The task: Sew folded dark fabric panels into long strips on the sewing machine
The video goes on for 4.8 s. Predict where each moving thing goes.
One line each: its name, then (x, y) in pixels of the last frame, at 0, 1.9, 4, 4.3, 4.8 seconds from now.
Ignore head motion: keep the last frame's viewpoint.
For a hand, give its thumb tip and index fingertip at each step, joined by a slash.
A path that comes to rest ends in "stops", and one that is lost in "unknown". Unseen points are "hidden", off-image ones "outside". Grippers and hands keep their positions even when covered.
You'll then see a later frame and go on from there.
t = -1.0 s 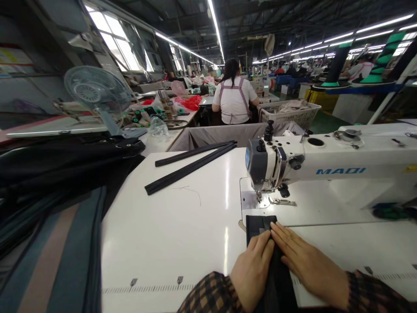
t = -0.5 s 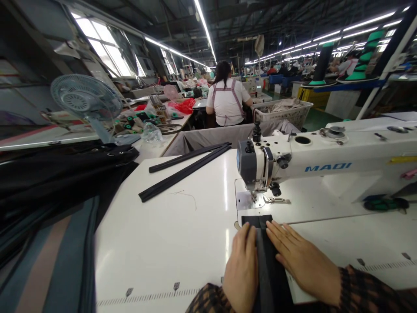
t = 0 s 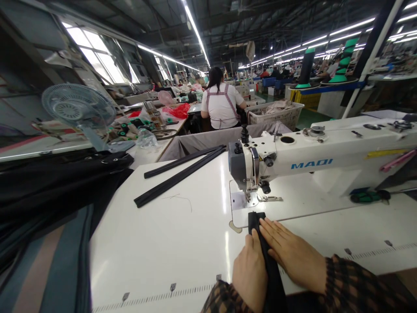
dark folded fabric strip: (268, 261) (263, 238) (271, 268) (267, 251) (265, 246)
left hand: (254, 253)/(255, 230) (251, 217)/(251, 207) (257, 236)/(253, 223) (254, 236)/(252, 221) (253, 239)/(254, 220)
right hand: (272, 249)/(258, 230) (262, 220)/(249, 208) unknown

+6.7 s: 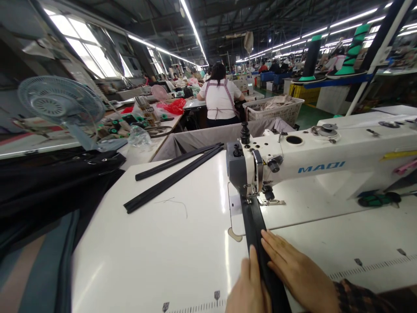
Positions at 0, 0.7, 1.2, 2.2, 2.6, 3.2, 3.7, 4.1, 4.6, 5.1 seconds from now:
dark folded fabric strip: (259, 241) (262, 235) (258, 221) (255, 210) (257, 217) (254, 212) (255, 218) (257, 222) (256, 222) (255, 219)
left hand: (254, 269)/(254, 243) (255, 240)/(253, 222) (257, 242)/(254, 222) (256, 232)/(255, 216) (254, 231)/(252, 214) (256, 232)/(257, 217) (253, 260)/(260, 229) (260, 266)/(266, 262) (263, 267)/(263, 269) (255, 246)/(262, 232)
right hand: (272, 264)/(260, 243) (276, 252)/(259, 233) (274, 266)/(258, 246) (267, 245)/(255, 228) (270, 238)/(259, 218) (270, 250)/(253, 236) (271, 261)/(260, 245) (274, 267)/(269, 266) (272, 265)/(267, 265) (269, 262)/(265, 263)

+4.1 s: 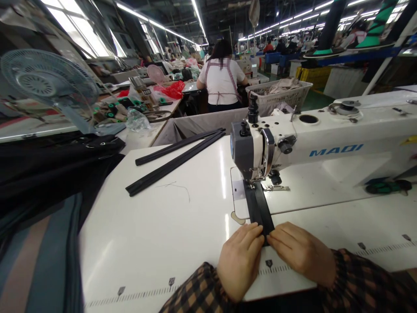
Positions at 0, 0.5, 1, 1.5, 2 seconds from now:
dark folded fabric strip: (259, 206) (258, 206) (257, 203) (255, 197) (253, 194)
left hand: (261, 246)/(268, 243) (265, 247)/(264, 249) (257, 228)/(263, 215) (248, 219)/(257, 214) (246, 215)/(252, 215)
right hand: (275, 248)/(270, 246) (274, 246)/(268, 245) (270, 243)/(266, 244) (263, 215)/(262, 219) (261, 210)/(259, 212)

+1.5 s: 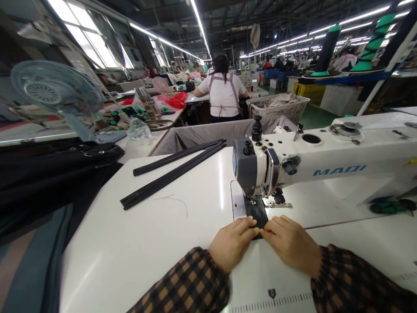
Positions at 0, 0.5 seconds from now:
right hand: (267, 234)/(266, 239) (265, 229)/(263, 230)

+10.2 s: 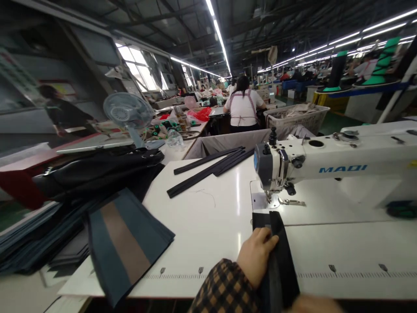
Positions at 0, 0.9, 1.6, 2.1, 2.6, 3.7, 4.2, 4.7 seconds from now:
dark folded fabric strip: (276, 261) (284, 252) (277, 254) (287, 254) (288, 251) (285, 239) (283, 231) (284, 233)
left hand: (272, 246)/(280, 239) (273, 226)/(275, 230) (263, 234)/(259, 223) (273, 235)/(274, 221) (272, 236)/(273, 219) (272, 224)/(273, 212) (272, 215)/(274, 210) (271, 211)/(273, 208)
right hand: (302, 311)/(287, 289) (294, 253)/(280, 231) (291, 251)/(277, 229) (292, 250)/(277, 226) (290, 252)/(277, 223) (286, 239)/(274, 215) (284, 228)/(271, 207) (283, 222)/(271, 204)

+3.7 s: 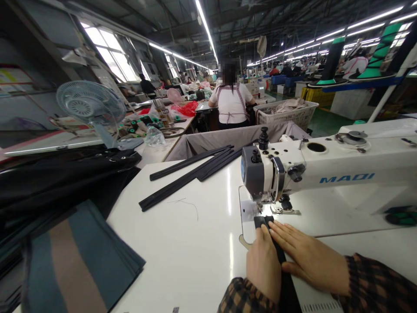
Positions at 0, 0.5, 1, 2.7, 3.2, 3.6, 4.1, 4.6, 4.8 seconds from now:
dark folded fabric strip: (283, 265) (280, 255) (281, 257) (287, 306) outside (293, 305) (286, 277) (284, 274) (284, 273)
left hand: (267, 246)/(267, 228) (266, 233)/(268, 224) (265, 229)/(267, 222) unknown
right hand: (284, 264)/(269, 234) (280, 250)/(265, 224) (279, 241)/(265, 220) outside outside unknown

